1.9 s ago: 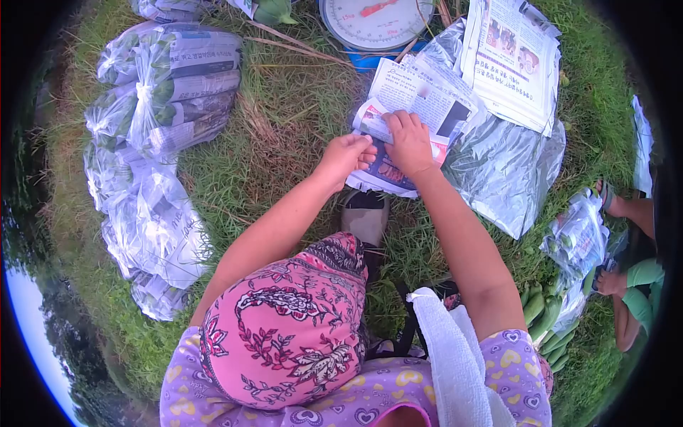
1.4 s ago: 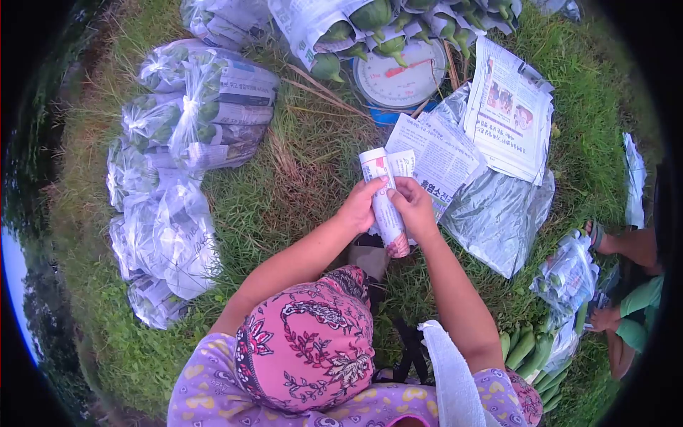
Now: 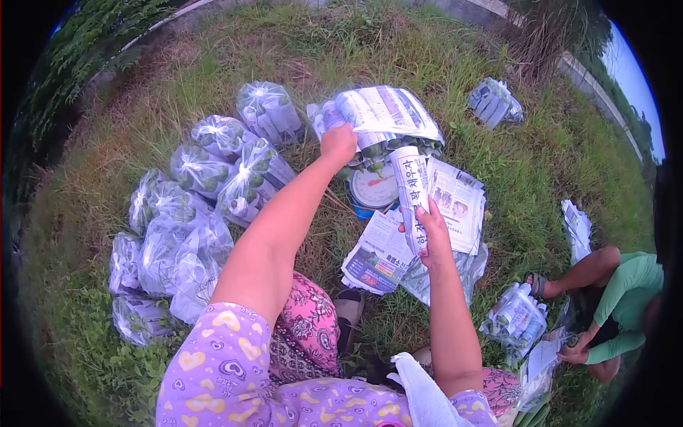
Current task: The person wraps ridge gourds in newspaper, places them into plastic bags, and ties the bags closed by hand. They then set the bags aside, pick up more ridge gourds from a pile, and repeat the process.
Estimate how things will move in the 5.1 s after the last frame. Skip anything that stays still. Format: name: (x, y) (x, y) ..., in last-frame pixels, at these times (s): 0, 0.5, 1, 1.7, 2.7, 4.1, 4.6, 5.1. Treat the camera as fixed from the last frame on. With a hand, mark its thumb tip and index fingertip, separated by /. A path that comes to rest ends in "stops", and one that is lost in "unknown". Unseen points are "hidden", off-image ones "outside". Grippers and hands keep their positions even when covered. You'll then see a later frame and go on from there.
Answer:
newspaper-wrapped ridge gourd: (413, 200) (372, 153) (383, 157) (365, 166) hidden hidden hidden hidden
left hand: (356, 136)/(349, 134) (356, 127)/(357, 125) (371, 121)/(369, 114) (372, 126)/(371, 120) (377, 137)/(377, 129) (358, 130)/(355, 122) (376, 142)/(365, 110) (401, 138)/(393, 109)
right hand: (418, 208)/(415, 194) (375, 181)/(392, 153) (387, 189)/(403, 161) (370, 186)/(379, 158) (356, 160)/(358, 160) (343, 135)/(338, 135) (387, 265)/(382, 265) (415, 313)/(410, 309)

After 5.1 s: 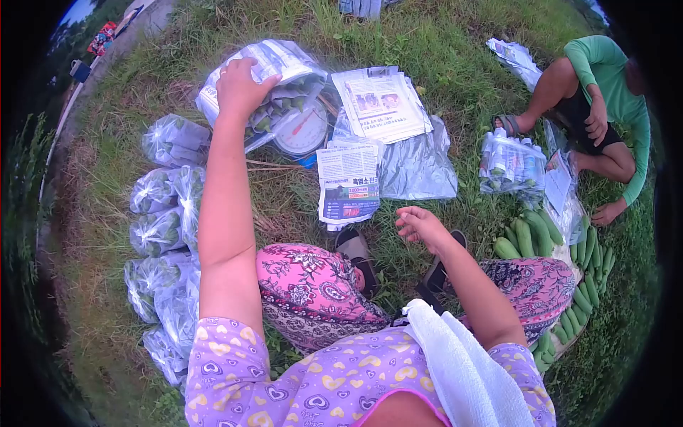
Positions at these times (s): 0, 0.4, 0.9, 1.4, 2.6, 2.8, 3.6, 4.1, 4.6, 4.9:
green ridge gourd: hidden hidden (560, 356) (546, 359) (417, 163) (397, 170) (339, 191) (346, 182) stops
left hand: (275, 77)/(253, 61) (332, 90)/(325, 65) (346, 158)/(359, 140) (384, 135)/(391, 122) (338, 201)/(341, 185) (325, 222)/(329, 210) (324, 212)/(324, 210) (321, 211)/(321, 209) (332, 205)/(330, 202) (331, 197)/(329, 195)
right hand: (403, 214)/(398, 214) (566, 296)/(576, 274) (576, 364)/(575, 361) (545, 357)/(553, 357) (432, 151)/(417, 143) (381, 165)/(380, 165) (355, 197)/(345, 179) (354, 207)/(355, 207) (353, 207)/(357, 205) (355, 183)/(357, 183)

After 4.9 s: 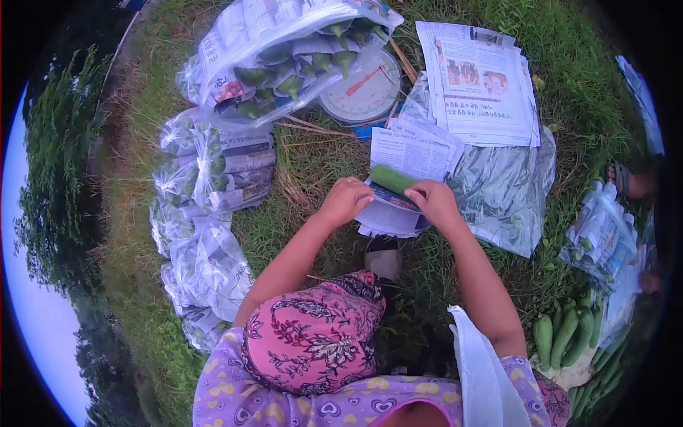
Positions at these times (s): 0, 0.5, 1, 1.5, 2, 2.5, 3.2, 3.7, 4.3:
clear plastic bag of wrapped gourds: (290, 53) (290, 53) (290, 53) (290, 53) (290, 53) (290, 53) (290, 53) (278, 32) (256, 41)
newspaper sheet with dark blue advert: (406, 174) (408, 178) (400, 186) (400, 175) (383, 198) (385, 186) (346, 158) (346, 138) (305, 50)
left hand: (371, 200)/(370, 196) (368, 211)/(367, 206) (375, 185)/(373, 181) (380, 197)/(373, 195) (369, 186)/(384, 183) (382, 184)/(386, 176) (200, 168)/(263, 132) (232, 75)/(220, 62) (204, 62)/(207, 47)
right hand: (408, 195)/(413, 194) (415, 199)/(414, 178) (399, 198)/(398, 191) (399, 200)/(394, 178) (373, 201)/(379, 187) (397, 198)/(402, 176) (333, 308)/(329, 245) (308, 247)/(329, 179) (244, 104)/(272, 51)

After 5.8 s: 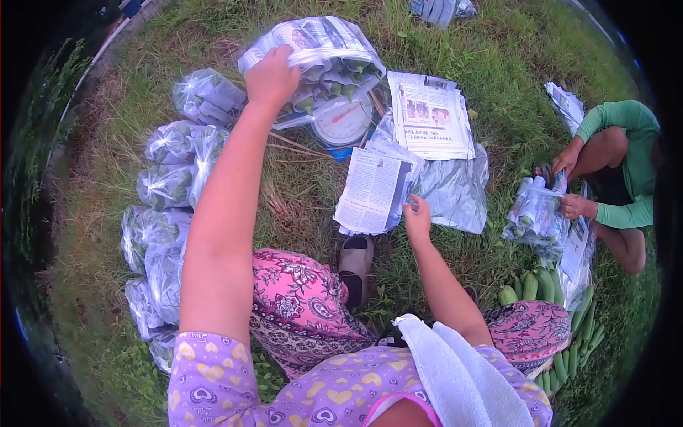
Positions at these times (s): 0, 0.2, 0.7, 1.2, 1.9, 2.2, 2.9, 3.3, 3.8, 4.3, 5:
clear plastic bag of wrapped gourds: (316, 68) (317, 68) (319, 69) (328, 106) (454, 228) (458, 254) (465, 260) (464, 259) (462, 258) (454, 252) (458, 251)
left hand: (296, 66)/(289, 51) (301, 62)/(295, 43) (305, 57)/(308, 46) (353, 74)/(354, 76) (450, 192)/(448, 194) (445, 248)/(439, 242) (447, 254)/(450, 246) (451, 259)/(449, 248) (439, 256)/(443, 250) (433, 231)/(429, 228) (441, 232)/(440, 231)
right hand: (404, 205)/(411, 197) (384, 194)/(388, 186) (357, 150)/(351, 150) (366, 136)/(350, 134) (521, 231)/(509, 226) (501, 272)/(492, 267) (440, 291)/(435, 281) (443, 288)/(439, 285) (429, 284)/(425, 278) (430, 254)/(434, 238) (430, 246)/(433, 237)

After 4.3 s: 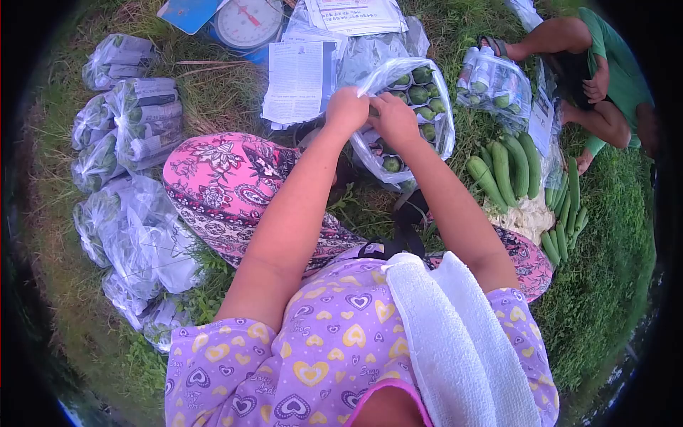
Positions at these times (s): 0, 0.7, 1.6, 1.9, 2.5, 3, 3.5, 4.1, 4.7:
clear plastic bag of wrapped gourds: (403, 120) (409, 116) (414, 123) (410, 124) (421, 130) (419, 129) (423, 128) (420, 124) (408, 124)
left hand: (368, 94)/(364, 94) (378, 92)/(378, 93) (393, 97)/(396, 89) (386, 99)/(383, 90) (401, 112)/(402, 104) (399, 113)/(400, 104) (401, 118)/(400, 103) (393, 111)/(388, 94) (372, 94)/(370, 97)
right hand: (372, 120)/(371, 102) (372, 115)/(373, 105) (455, 121)/(448, 111) (451, 124)/(444, 114) (469, 129)/(468, 124) (400, 154)/(393, 144) (394, 169)/(389, 160) (399, 175)/(396, 173) (455, 121)/(464, 116)

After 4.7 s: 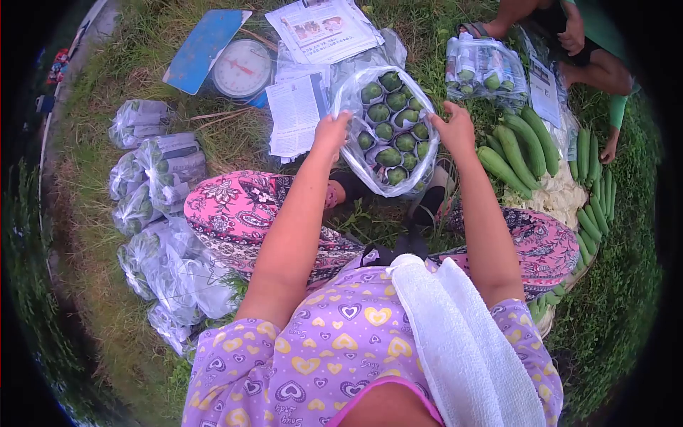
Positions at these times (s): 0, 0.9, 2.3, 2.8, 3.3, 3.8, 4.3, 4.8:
left hand: (347, 112)/(350, 115) (314, 116)/(316, 121) (399, 117)/(396, 94) (413, 132)/(407, 107) (400, 111)/(400, 98) (398, 105)/(408, 108) (397, 104)/(403, 113) (397, 130)/(394, 128)
right hand: (433, 114)/(442, 107) (466, 112)/(467, 114) (404, 120)/(399, 113) (402, 121)/(403, 99) (404, 104)/(402, 100) (385, 147)/(384, 145) (399, 123)/(402, 94) (407, 124)/(402, 122)

